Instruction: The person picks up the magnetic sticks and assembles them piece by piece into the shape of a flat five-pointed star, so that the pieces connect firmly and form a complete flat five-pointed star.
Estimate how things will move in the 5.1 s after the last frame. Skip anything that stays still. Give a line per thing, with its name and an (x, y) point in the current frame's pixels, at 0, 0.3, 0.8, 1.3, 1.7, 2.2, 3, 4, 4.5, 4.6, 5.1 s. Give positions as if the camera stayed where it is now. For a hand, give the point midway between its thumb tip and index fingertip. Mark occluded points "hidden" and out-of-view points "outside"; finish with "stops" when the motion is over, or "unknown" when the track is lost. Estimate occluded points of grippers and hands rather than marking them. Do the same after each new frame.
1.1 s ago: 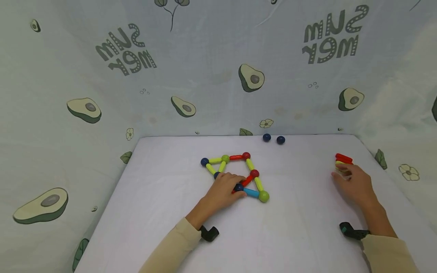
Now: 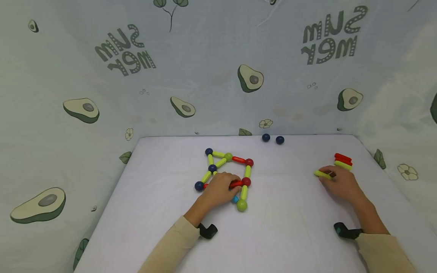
lime green magnetic stick: (323, 175) (301, 175) (273, 181) (261, 184) stops
lime green magnetic stick: (343, 165) (343, 165) (343, 165) (343, 165) (343, 165) (344, 165) (314, 167) (257, 166) stops
right hand: (330, 177) (308, 176) (278, 182) (268, 185) (296, 173) (353, 167) (324, 169) (267, 168) (278, 153) (283, 149) (289, 141)

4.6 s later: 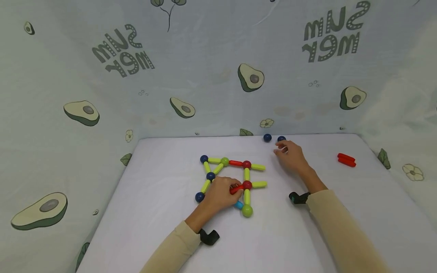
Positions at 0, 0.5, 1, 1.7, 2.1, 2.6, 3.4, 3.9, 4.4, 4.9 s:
lime green magnetic stick: (259, 184) (259, 184) (259, 184) (259, 184) (259, 184) (259, 183) (258, 184) (258, 184) (252, 192) (237, 201)
lime green magnetic stick: (259, 167) (259, 167) (259, 167) (259, 167) (259, 167) (258, 167) (257, 173) (257, 173) (256, 181) (250, 196)
dark blue magnetic ball: (281, 140) (281, 140) (279, 152) (271, 167) (269, 168) (270, 170) (268, 178) (268, 180) (264, 192) (249, 209)
left hand: (250, 189) (250, 189) (250, 189) (250, 188) (255, 183) (268, 185) (266, 187) (259, 183) (254, 189) (244, 195)
right hand: (285, 148) (291, 141) (288, 152) (280, 168) (279, 169) (279, 170) (276, 179) (291, 172) (342, 163) (361, 165)

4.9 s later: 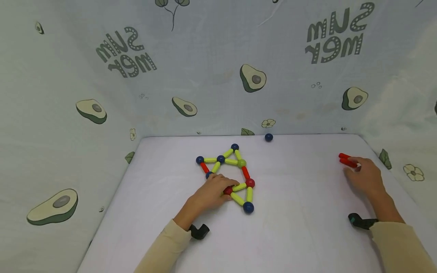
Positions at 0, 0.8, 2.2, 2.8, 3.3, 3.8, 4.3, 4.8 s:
dark blue magnetic ball: (249, 207) (240, 210) stops
red magnetic stick: (348, 163) (321, 169) (258, 184) stops
red magnetic stick: (345, 156) (345, 156) (345, 156) (345, 156) (344, 160) (306, 159) (268, 164) (256, 167)
right hand: (360, 166) (330, 171) (267, 184) (346, 158) (355, 162) (314, 161) (276, 165) (263, 169)

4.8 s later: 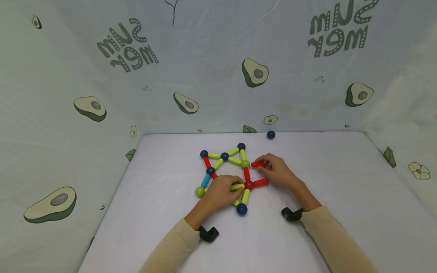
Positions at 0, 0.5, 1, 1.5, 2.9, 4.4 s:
lime green magnetic stick: (236, 202) (236, 202) (236, 202) (236, 202) (236, 202) (244, 196)
lime green magnetic stick: (246, 196) (246, 196) (246, 196) (246, 196) (246, 196) (257, 191)
dark blue magnetic ball: (242, 209) (242, 209) (242, 209) (242, 209) (242, 209) (256, 204)
red magnetic stick: (261, 183) (261, 183) (261, 183) (261, 183) (261, 182) (264, 173)
dark blue magnetic ball: (271, 135) (271, 135) (271, 135) (275, 142) (269, 165) (272, 165)
left hand: (252, 188) (252, 188) (251, 187) (252, 186) (261, 185) (251, 174)
right hand: (266, 166) (276, 149) (282, 136) (283, 142) (277, 166) (281, 167)

